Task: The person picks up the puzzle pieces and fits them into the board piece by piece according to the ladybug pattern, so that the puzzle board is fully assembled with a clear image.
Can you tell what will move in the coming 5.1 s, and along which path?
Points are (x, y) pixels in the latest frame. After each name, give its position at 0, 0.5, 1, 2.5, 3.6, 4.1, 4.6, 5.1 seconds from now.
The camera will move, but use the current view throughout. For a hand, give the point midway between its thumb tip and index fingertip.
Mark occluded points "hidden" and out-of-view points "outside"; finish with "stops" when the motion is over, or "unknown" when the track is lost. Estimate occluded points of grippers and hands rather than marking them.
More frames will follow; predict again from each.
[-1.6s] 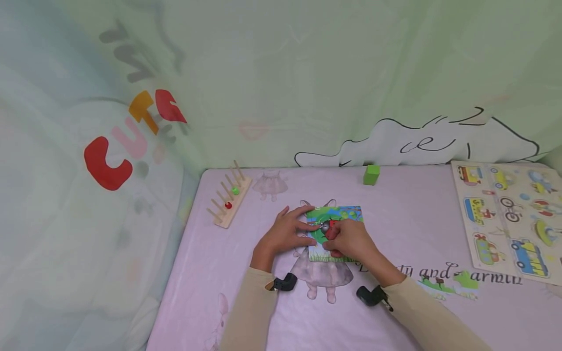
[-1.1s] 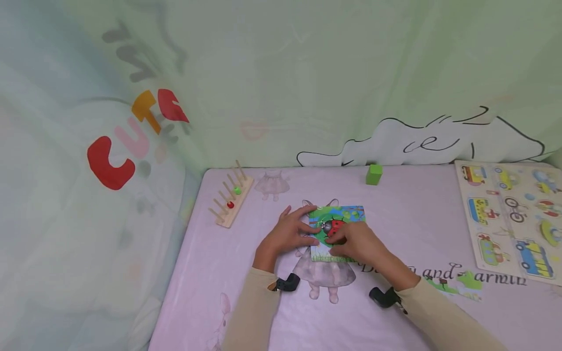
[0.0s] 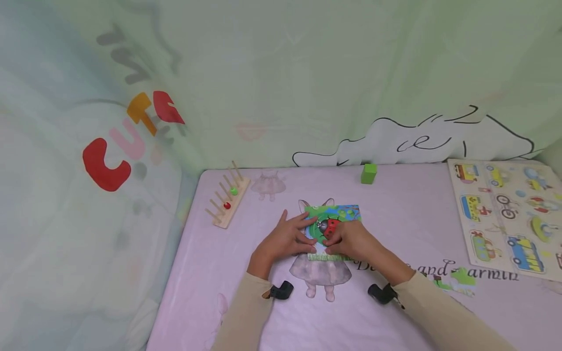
green and white puzzle piece with ladybug legs: (442, 283) (442, 283) (442, 283) (424, 275) (360, 245) (339, 245) (336, 247) (334, 247)
right hand: (338, 248) (345, 245) (392, 248) (430, 274) (368, 239) (356, 239) (354, 243) (354, 246)

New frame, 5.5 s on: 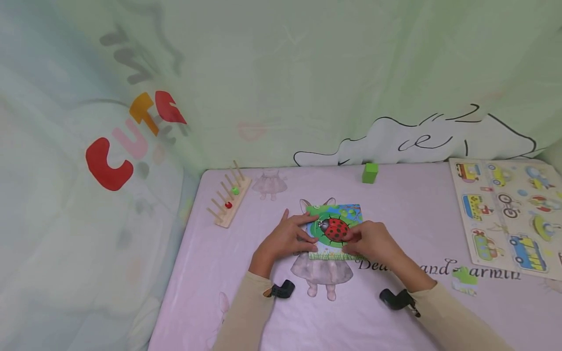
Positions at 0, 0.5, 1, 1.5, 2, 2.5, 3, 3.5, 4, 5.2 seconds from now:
light green and white right-corner puzzle piece: (465, 280) (465, 280) (465, 280) (465, 280) (465, 280) (465, 280) (465, 280) (466, 280) (452, 272) (405, 247)
left hand: (329, 245) (336, 247) (341, 244) stops
right hand: (356, 247) (356, 250) (356, 248) (356, 250) (362, 249) (413, 248) (453, 262) (472, 274) (459, 271) (412, 247)

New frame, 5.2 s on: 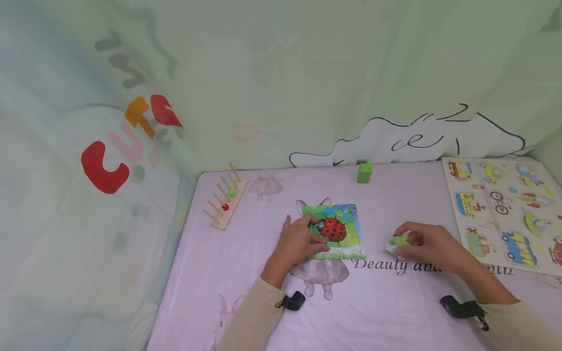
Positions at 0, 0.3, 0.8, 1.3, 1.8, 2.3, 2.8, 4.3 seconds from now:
light green and white right-corner puzzle piece: (398, 245) (376, 241) (354, 240) (352, 244) stops
left hand: (338, 245) (339, 245) (339, 245) (339, 244) (339, 244) (339, 245) (341, 242) (359, 244)
right hand: (406, 245) (382, 236) (366, 233) (367, 240) (367, 242) stops

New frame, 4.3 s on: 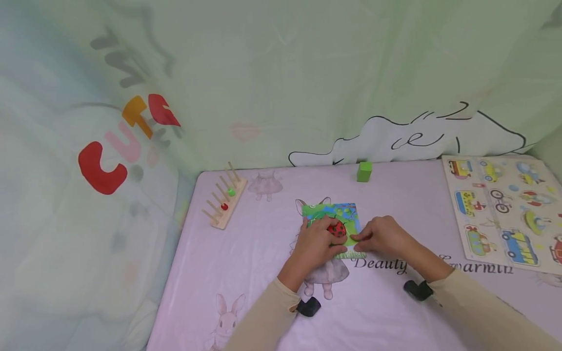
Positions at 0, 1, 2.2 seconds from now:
left hand: (359, 243) (358, 246) (336, 243)

